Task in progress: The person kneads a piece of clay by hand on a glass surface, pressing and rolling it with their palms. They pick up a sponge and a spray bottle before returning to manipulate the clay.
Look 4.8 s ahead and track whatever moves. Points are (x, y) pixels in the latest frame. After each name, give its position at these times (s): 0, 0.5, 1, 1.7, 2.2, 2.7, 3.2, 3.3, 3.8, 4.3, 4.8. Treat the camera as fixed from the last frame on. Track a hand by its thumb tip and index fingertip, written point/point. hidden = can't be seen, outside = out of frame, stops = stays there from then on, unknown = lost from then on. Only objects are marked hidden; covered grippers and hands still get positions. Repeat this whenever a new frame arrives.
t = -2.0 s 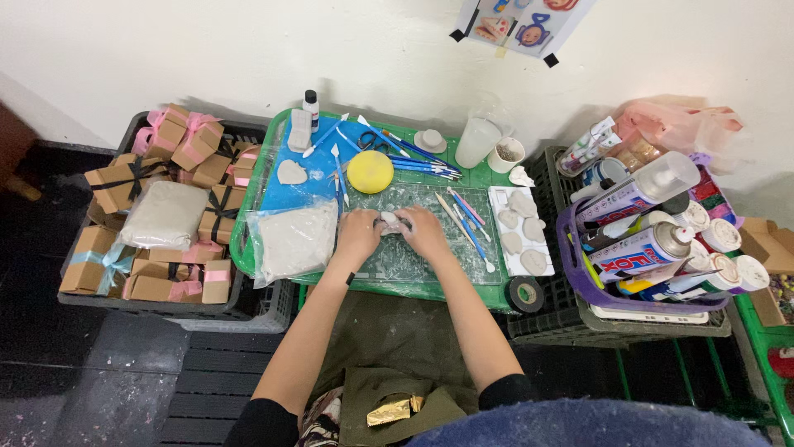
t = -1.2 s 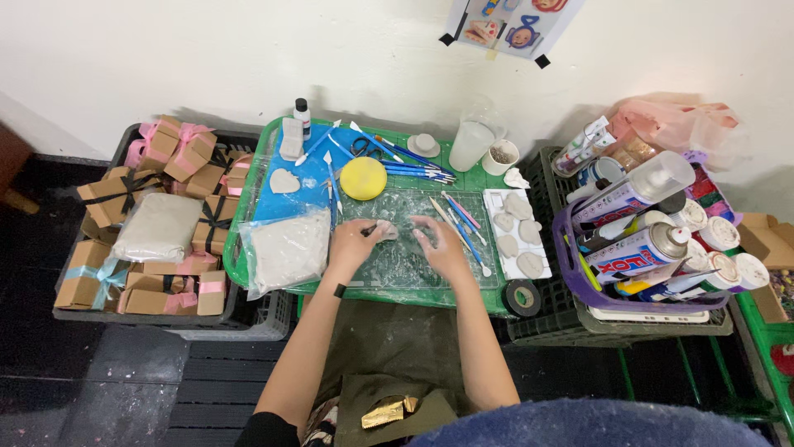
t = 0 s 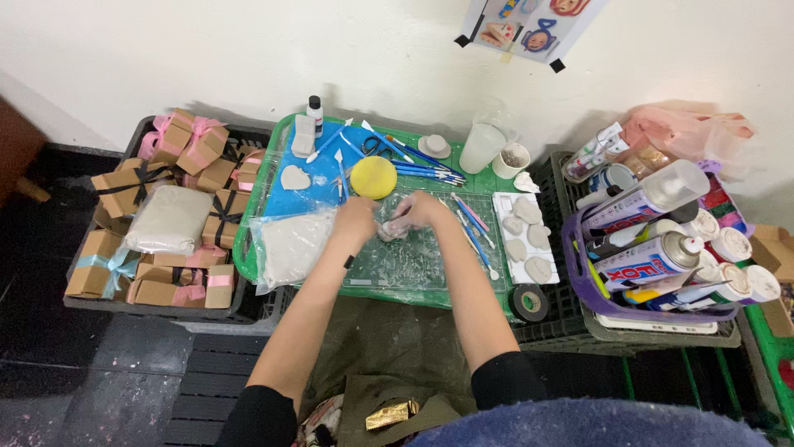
lump of grey clay: (390, 230) (391, 228) (388, 230) (390, 229) (393, 227) (404, 211) (434, 231) (435, 236) (436, 243) (433, 220) (423, 229)
left hand: (377, 225)/(378, 213) (381, 227)/(381, 223) (373, 205)/(373, 204) (382, 247)/(376, 215) (383, 235)/(384, 224) (393, 218)/(391, 209) (422, 248)/(426, 225) (424, 260)/(434, 235) (397, 248)/(399, 235) (389, 244)/(390, 230) (396, 248)/(391, 228)
right hand: (395, 228)/(395, 220) (395, 231)/(398, 223) (395, 219)/(397, 216) (398, 237)/(400, 220) (399, 232)/(396, 222) (411, 214)/(408, 210) (454, 215)/(422, 213) (457, 217)/(430, 217) (461, 213)/(448, 239) (453, 219)/(432, 224) (414, 246)/(429, 216)

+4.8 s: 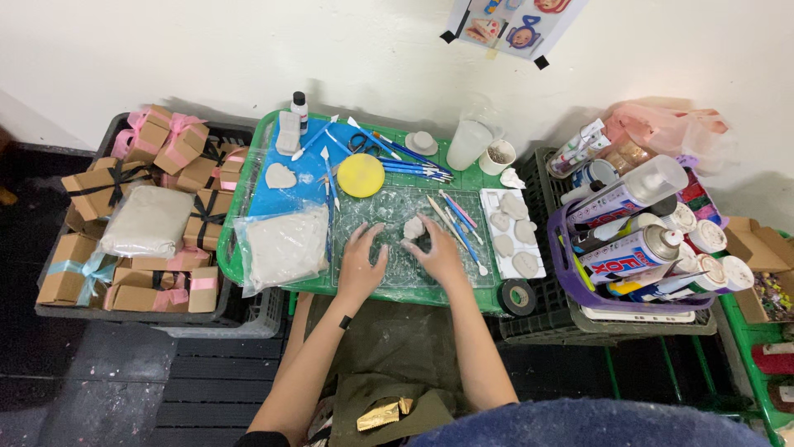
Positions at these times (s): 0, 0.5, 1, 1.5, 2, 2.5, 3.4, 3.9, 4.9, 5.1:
lump of grey clay: (413, 228) (392, 241) (388, 244) (394, 231) (417, 231) (433, 230) (408, 226) (398, 231) (399, 233) (404, 233)
left hand: (386, 249)/(381, 228) (387, 255)/(381, 230) (385, 253)/(381, 239) (383, 258)/(383, 236) (360, 242)/(373, 233) (362, 241)/(374, 232) (368, 240)/(374, 230) (390, 241)/(389, 225) stops
right hand: (404, 246)/(419, 215) (404, 247)/(403, 235) (394, 247)/(394, 229) (387, 231)/(397, 216) (421, 222)/(416, 209) (436, 214)/(426, 215) (449, 208)/(418, 201) (398, 240)/(396, 221) (408, 234)/(409, 224) (415, 251)/(416, 234)

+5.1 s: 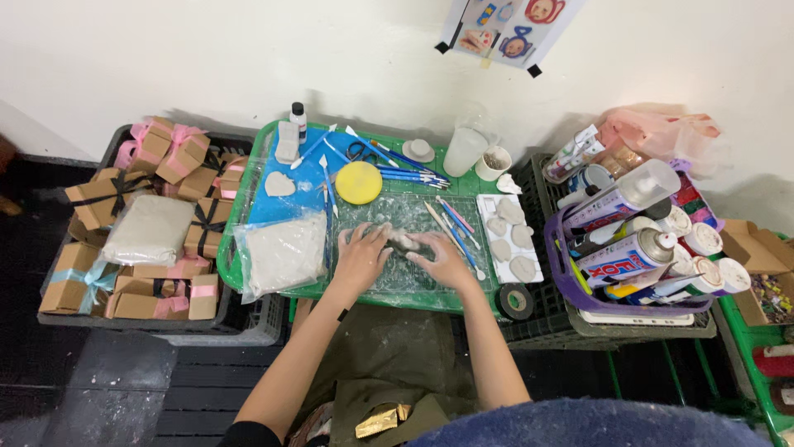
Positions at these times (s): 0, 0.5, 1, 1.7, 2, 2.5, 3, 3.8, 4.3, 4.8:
lump of grey clay: (402, 240) (397, 255) (396, 256) (402, 241) (417, 248) (425, 264) (417, 248) (432, 252) (425, 238) (421, 245)
left hand: (388, 250)/(390, 237) (400, 281)/(392, 234) (394, 270)/(395, 248) (394, 253)/(395, 238) (411, 268)/(413, 243) (363, 250)/(360, 226) (396, 246)/(399, 234) (426, 256)/(401, 211) (419, 263)/(416, 248) (389, 260)/(393, 256)
right hand: (413, 257)/(414, 240) (401, 277)/(397, 241) (403, 265)/(404, 248) (411, 253)/(411, 236) (440, 224)/(416, 219) (452, 232)/(427, 239) (444, 224)/(430, 233) (463, 229)/(446, 244) (436, 220)/(430, 231) (419, 230)/(427, 228)

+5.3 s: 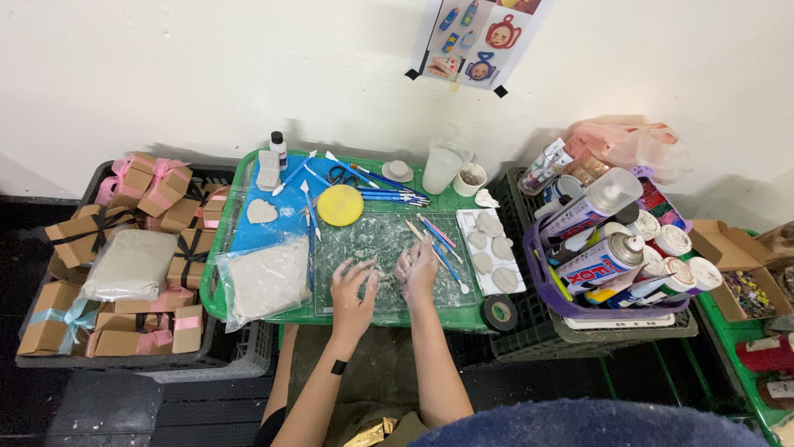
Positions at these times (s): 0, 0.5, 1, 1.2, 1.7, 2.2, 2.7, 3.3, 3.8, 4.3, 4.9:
lump of grey clay: (408, 263) (406, 243) (393, 253) (375, 249) (385, 262) (394, 264) (391, 259) (375, 299) (402, 259) (402, 250) (410, 262)
left hand: (374, 279)/(378, 273) (367, 278)/(372, 272) (371, 282)/(370, 268) (370, 282)/(363, 262) (343, 269)/(341, 252) stops
right hand: (432, 236)/(417, 259) (420, 242)/(419, 230) (393, 270)/(402, 251) (405, 254)/(408, 243) (385, 265)/(377, 246) (391, 264)/(382, 250) (388, 261)/(377, 253) (376, 293)/(365, 290) (398, 257)/(391, 247) (391, 255)/(393, 239) (416, 241)/(407, 248)

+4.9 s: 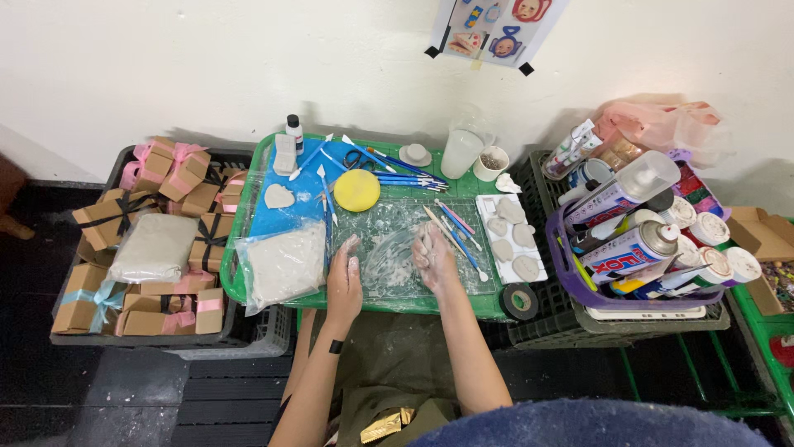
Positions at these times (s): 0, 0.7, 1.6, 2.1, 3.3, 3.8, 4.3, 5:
lump of grey clay: (426, 247) (397, 248) (398, 256) (380, 258) (389, 255) (396, 246) (406, 238) (431, 251)
left hand: (352, 258)/(353, 238) (356, 258)/(354, 238) (396, 268)/(392, 249) (379, 268)/(373, 246) (380, 259)/(378, 249) (380, 250)/(379, 247) (393, 247)/(392, 231) (382, 263)/(378, 236)
right hand: (431, 226)/(422, 233) (442, 222)/(409, 217) (477, 226)/(432, 208) (392, 223)/(399, 199) (395, 260)/(392, 244) (403, 248)/(406, 239) (420, 240)/(424, 213) (447, 232)/(419, 231)

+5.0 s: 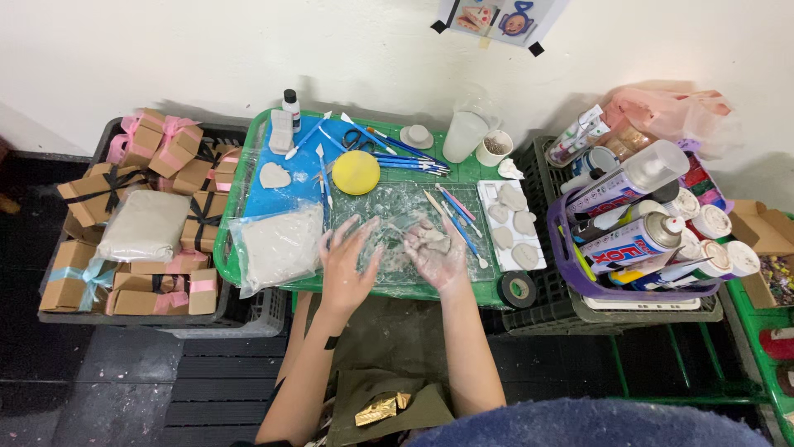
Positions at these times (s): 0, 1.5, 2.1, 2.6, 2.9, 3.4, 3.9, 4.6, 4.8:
lump of grey clay: (431, 238) (393, 228) (398, 235) (425, 244) (430, 246) (439, 240) (396, 241) (412, 245) (422, 258)
left hand: (380, 251)/(377, 223) (401, 243)/(390, 211) (405, 252)/(388, 224) (416, 260)/(413, 223) (416, 254)/(416, 223) (357, 233)/(384, 211) (383, 228)/(393, 219) (422, 253)/(416, 241) (440, 278)/(434, 233)
right hand: (447, 218)/(418, 217) (491, 218)/(435, 191) (490, 219)/(438, 193) (458, 222)/(416, 208) (456, 229)/(439, 231) (474, 223)/(452, 247) (461, 228)/(425, 200) (467, 228)/(431, 211) (447, 229)/(424, 218)

